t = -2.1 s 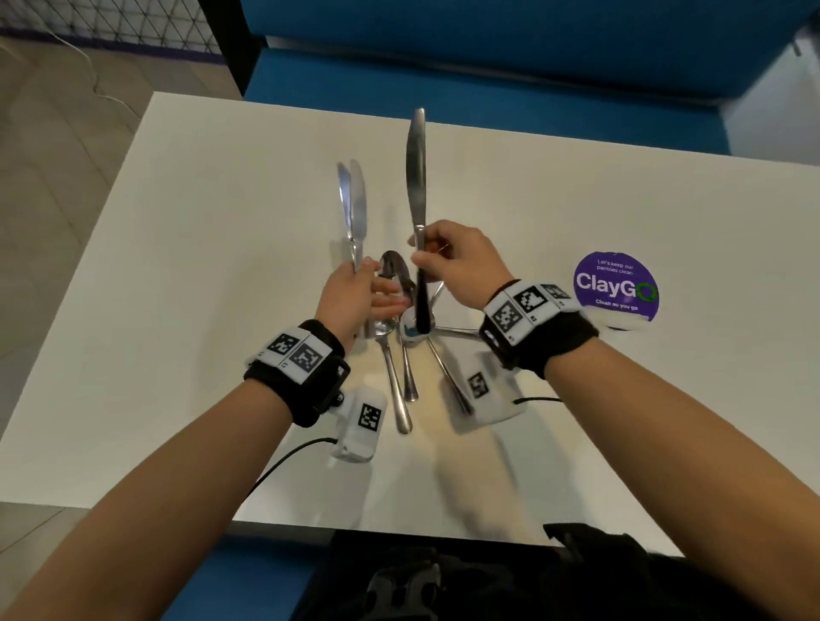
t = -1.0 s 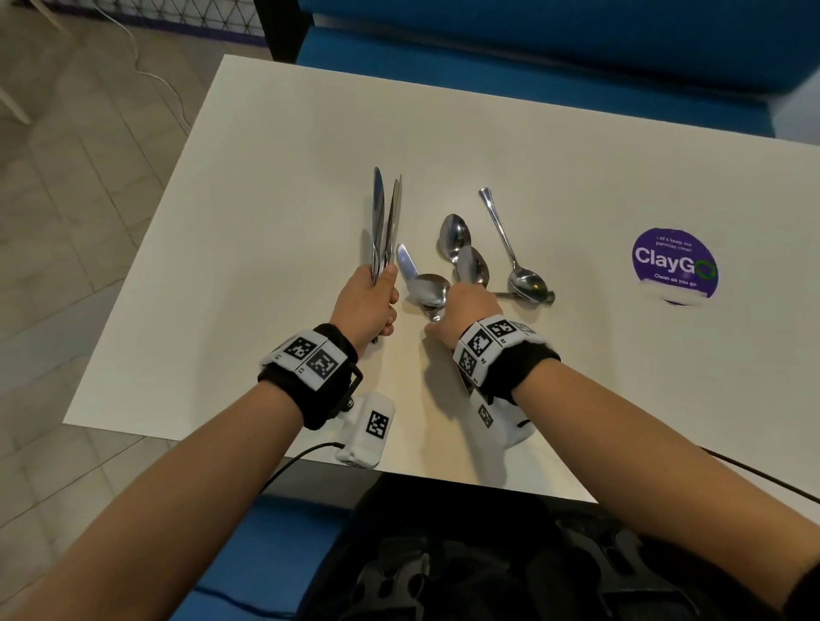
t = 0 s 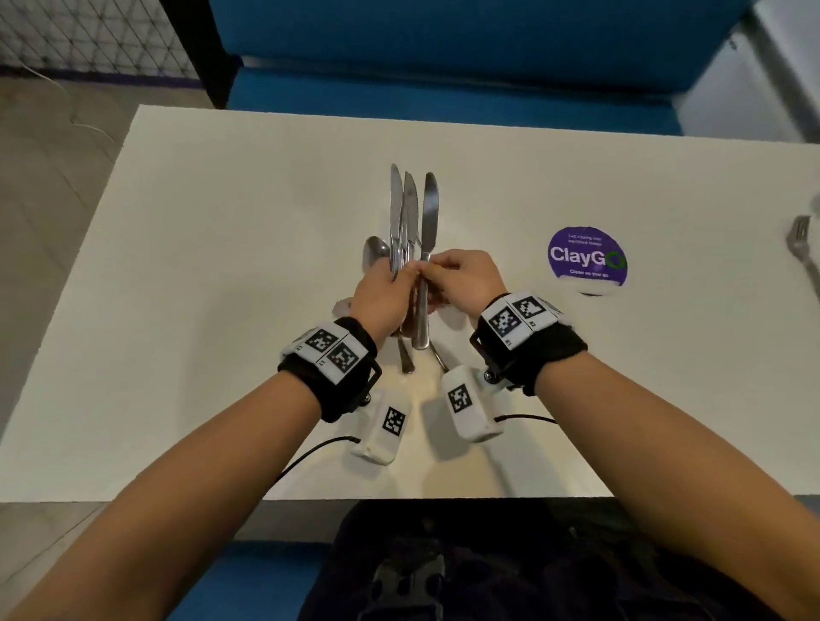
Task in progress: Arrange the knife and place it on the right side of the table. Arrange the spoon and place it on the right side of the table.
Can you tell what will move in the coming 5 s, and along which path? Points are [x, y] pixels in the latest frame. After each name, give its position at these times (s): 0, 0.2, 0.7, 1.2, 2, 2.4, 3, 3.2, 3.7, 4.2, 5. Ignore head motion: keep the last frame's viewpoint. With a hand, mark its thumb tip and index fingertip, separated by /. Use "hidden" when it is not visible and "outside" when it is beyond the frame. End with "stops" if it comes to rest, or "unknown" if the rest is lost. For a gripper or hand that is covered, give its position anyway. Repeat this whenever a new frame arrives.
bunch of steel table knives: [413, 253] [510, 240] [760, 269] [775, 276] stops
left hand: [416, 255]/[421, 269] [517, 236]/[516, 253] [767, 281]/[772, 288] [784, 279]/[778, 280] [778, 280]/[781, 287] [781, 291]/[748, 277] [784, 298]/[752, 280] [784, 299]/[753, 281] [713, 266]/[687, 250] [423, 287]/[406, 295] [405, 281]/[414, 305]
right hand: [415, 264]/[417, 269] [506, 254]/[511, 258] [762, 292]/[761, 293] [773, 293]/[770, 298] [781, 282]/[784, 276] [788, 284]/[793, 275] [795, 292]/[793, 286] [793, 296]/[791, 287] [735, 267]/[728, 253] [472, 269]/[466, 261] [411, 289]/[414, 286]

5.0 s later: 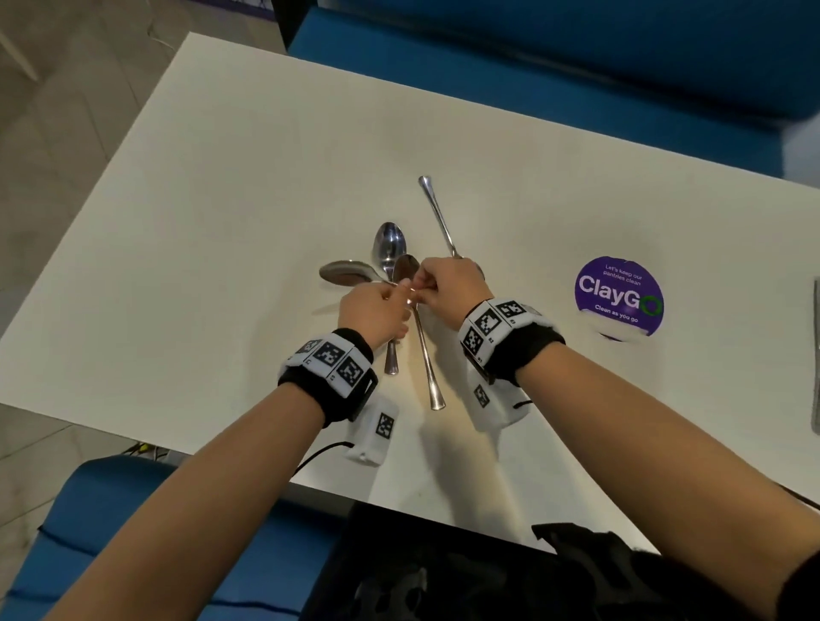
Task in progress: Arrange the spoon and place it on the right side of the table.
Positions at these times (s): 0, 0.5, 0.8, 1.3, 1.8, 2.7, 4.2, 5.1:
bunch of steel spoons: [404, 289] [380, 261] [385, 235] [452, 224] [455, 246] [393, 250] [347, 255] [434, 265]
left hand: [407, 278]/[413, 305] [380, 254]/[393, 260] [382, 222]/[390, 231] [446, 219]/[440, 224] [451, 256]/[470, 267] [380, 238]/[405, 245] [339, 250]/[348, 266] [427, 255]/[451, 260]
right hand: [413, 287]/[417, 285] [449, 228]/[456, 223] [456, 259]/[462, 266] [501, 242]/[490, 245] [464, 245]/[465, 260] [397, 244]/[404, 256] [381, 308]/[393, 316] [423, 278]/[430, 267]

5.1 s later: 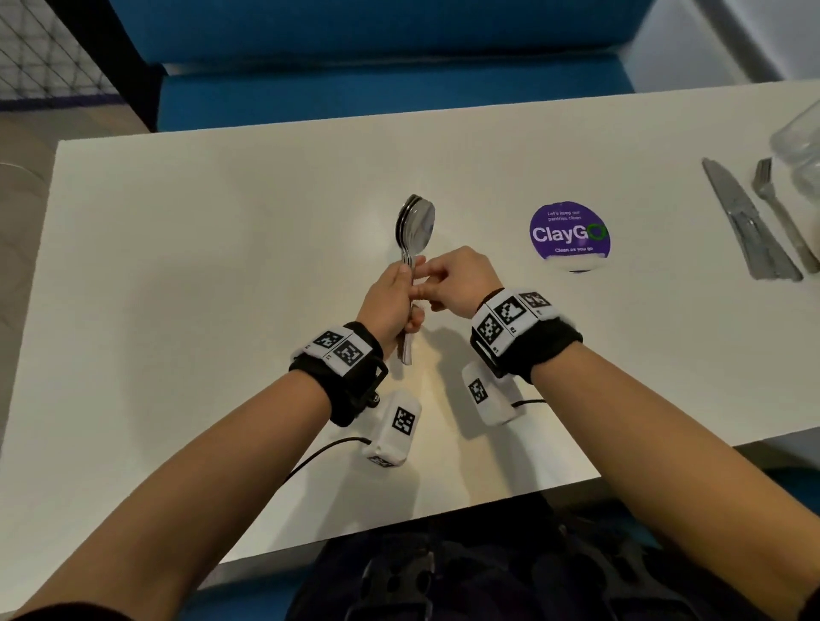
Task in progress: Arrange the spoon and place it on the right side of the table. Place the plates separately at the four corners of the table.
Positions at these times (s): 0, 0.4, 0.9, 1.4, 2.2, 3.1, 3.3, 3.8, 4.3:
bunch of steel spoons: [409, 271] [535, 249] [675, 229] [705, 226] [714, 221] [721, 217] [714, 203] stops
tan plate: hidden outside outside outside outside outside outside outside [783, 227]
left hand: [403, 264]/[424, 261] [541, 246]/[563, 230] [684, 241]/[696, 250] [709, 230]/[702, 237] [725, 213]/[748, 223] [739, 202]/[733, 192] [816, 189]/[802, 167] outside [757, 188]/[753, 197]
right hand: [409, 286]/[409, 274] [537, 238]/[535, 251] [683, 215]/[676, 228] [704, 220]/[708, 232] [723, 229]/[712, 231] [741, 213]/[733, 207] outside outside outside

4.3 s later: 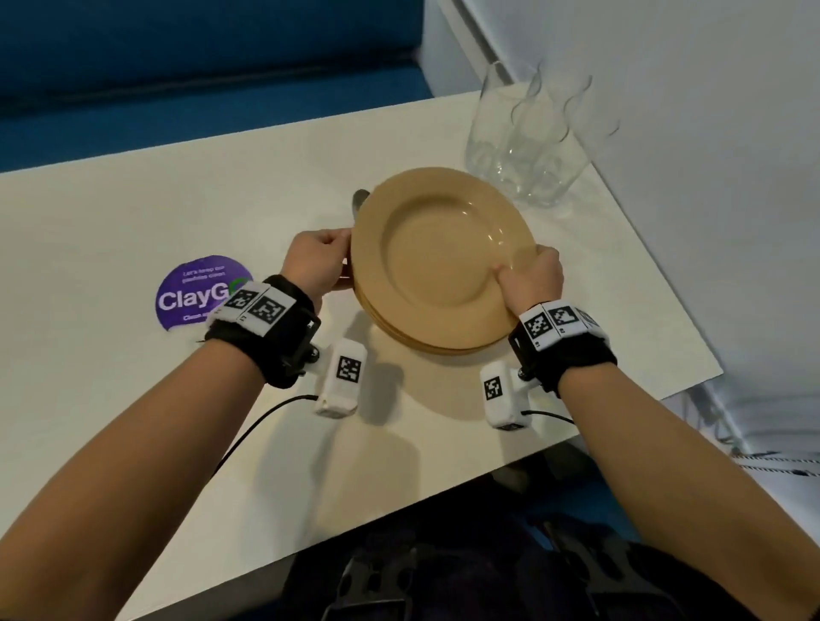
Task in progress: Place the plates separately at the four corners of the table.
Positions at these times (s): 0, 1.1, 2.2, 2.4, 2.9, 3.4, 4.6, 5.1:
tan plate: [443, 256] [196, 299] outside outside [149, 232] [203, 198] stops
left hand: [347, 232]/[364, 238] [44, 317]/[65, 343] outside outside outside outside outside outside
right hand: [493, 268]/[525, 255] [236, 272]/[272, 261] outside outside [148, 247]/[181, 251] [196, 241]/[224, 257] outside outside

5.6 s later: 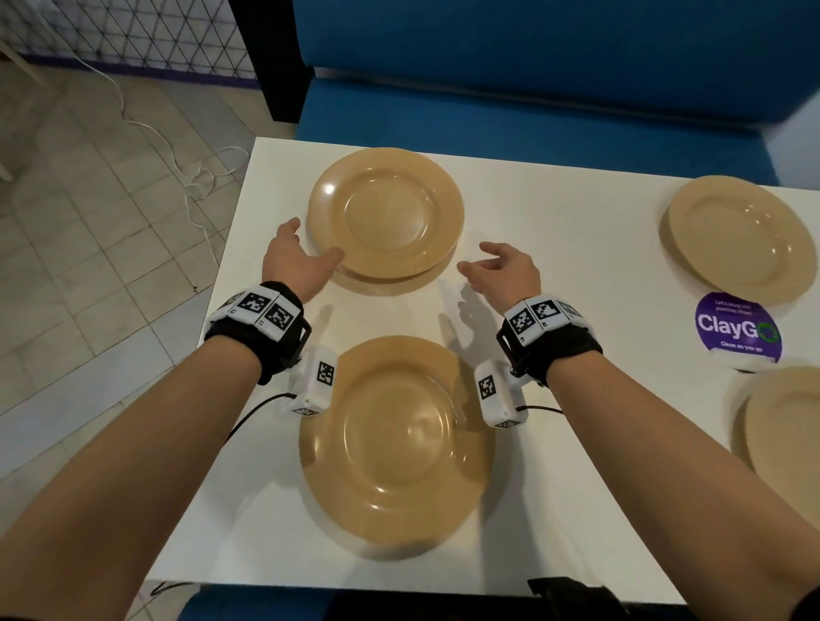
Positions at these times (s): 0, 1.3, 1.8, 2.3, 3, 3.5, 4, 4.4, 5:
tan plate: [397, 440] [378, 449] [358, 440] stops
tan plate: [792, 442] [792, 442] [792, 442] [792, 442] [818, 484] outside stops
left hand: [340, 246]/[294, 218] [291, 423]/[306, 390] [439, 357]/[412, 311] [768, 388]/[725, 345] [760, 427]/[758, 402] [763, 389]/[740, 363] [695, 259]/[651, 229] [692, 268]/[658, 230] [751, 252]/[724, 211]
right hand: [458, 262]/[480, 245] [466, 420]/[459, 400] [520, 368]/[527, 352] outside outside outside outside [809, 292]/[813, 266] outside

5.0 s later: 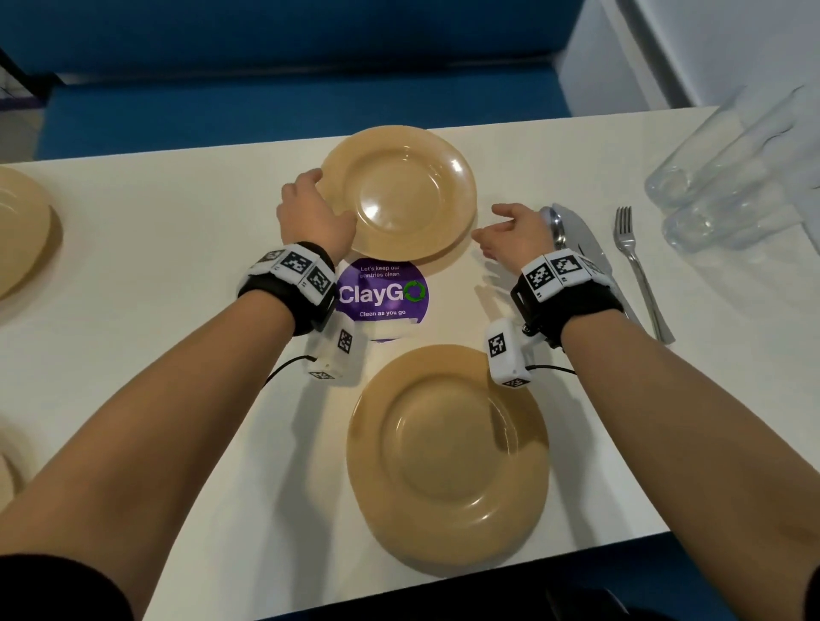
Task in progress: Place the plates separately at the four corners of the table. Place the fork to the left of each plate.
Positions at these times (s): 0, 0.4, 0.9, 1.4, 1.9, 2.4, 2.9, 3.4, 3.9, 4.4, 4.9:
bunch of steel forks: [642, 275] [642, 275] [639, 267] [519, 260] [374, 338] [391, 372] [390, 372] [388, 374] [387, 380] [385, 382] [350, 376]
steel fork: hidden hidden hidden [487, 263] [306, 455] [323, 487] [331, 489] [330, 486] [328, 490] [332, 491] [334, 499]
left hand: [344, 212]/[315, 171] [588, 237]/[563, 199] [643, 251]/[632, 262] [485, 250]/[494, 254] [311, 428]/[307, 443] [336, 464]/[325, 470] [339, 477]/[328, 460] [338, 472]/[325, 454] [338, 479]/[324, 461] [340, 476]/[328, 460] [299, 399]/[303, 387]
right hand: [473, 230]/[493, 209] [640, 263]/[650, 251] [635, 268]/[631, 270] [503, 271]/[507, 275] [347, 349]/[363, 344] [371, 383]/[379, 373] [369, 384]/[377, 369] [366, 387]/[379, 371] [367, 393]/[375, 383] [366, 394]/[372, 382] [327, 382]/[337, 381]

